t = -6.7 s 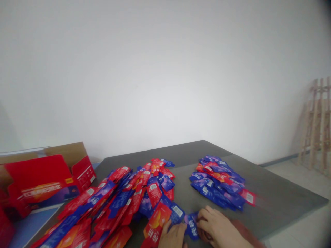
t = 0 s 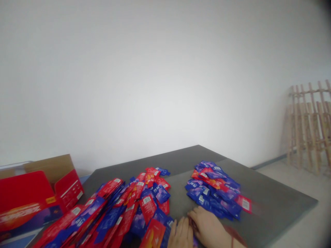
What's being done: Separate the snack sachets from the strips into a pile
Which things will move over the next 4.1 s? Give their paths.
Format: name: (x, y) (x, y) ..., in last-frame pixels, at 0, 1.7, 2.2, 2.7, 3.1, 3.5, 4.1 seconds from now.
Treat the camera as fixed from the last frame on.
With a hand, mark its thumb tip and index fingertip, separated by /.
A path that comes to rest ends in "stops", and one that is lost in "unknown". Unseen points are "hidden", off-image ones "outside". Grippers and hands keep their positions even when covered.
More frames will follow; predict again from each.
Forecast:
blue snack sachet: (195, 238) (193, 233) (182, 234) (192, 234) (187, 236) (190, 235) (194, 229)
right hand: (198, 225)/(191, 219) (203, 222)/(200, 228) (186, 225)/(185, 230) (201, 226)/(198, 230) (196, 235)/(194, 236) (197, 229)/(194, 231) (207, 237)/(204, 242)

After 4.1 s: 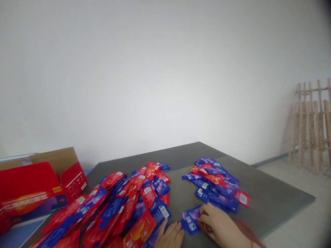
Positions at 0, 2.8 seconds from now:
left hand: (182, 238)/(183, 234) (184, 238)/(183, 218)
right hand: (205, 227)/(201, 231) (206, 215)/(199, 213)

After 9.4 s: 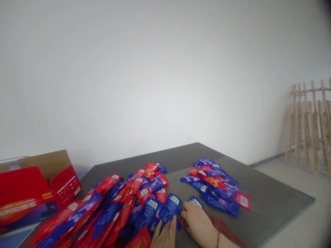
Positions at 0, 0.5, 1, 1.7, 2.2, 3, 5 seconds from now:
blue snack sachet: (193, 205) (188, 214) (187, 220) (188, 221) (186, 223) (190, 219) (184, 219)
right hand: (186, 222)/(183, 225) (202, 211)/(198, 212) (192, 205)/(188, 203) (192, 206)/(192, 210) (190, 209)/(189, 212) (200, 207)/(199, 211) (190, 232)/(190, 233)

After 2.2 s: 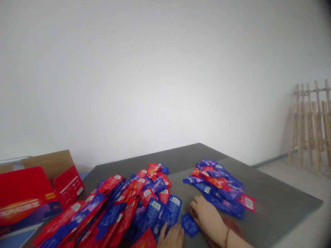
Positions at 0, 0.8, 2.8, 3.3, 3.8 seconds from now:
blue snack sachet: (190, 224) (193, 221) (188, 221) (192, 210) (190, 223)
right hand: (194, 210)/(193, 213) (203, 208)/(202, 212) (194, 234)/(194, 235) (182, 233)/(182, 233) (198, 215)/(197, 219)

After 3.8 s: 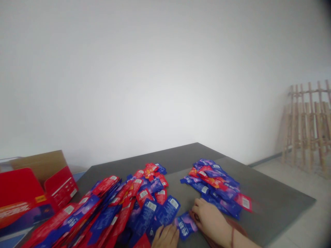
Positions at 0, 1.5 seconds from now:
blue snack sachet: (187, 225) (192, 219)
left hand: (174, 240)/(179, 232) (185, 237)/(189, 223)
right hand: (195, 216)/(194, 220) (216, 211)/(212, 211)

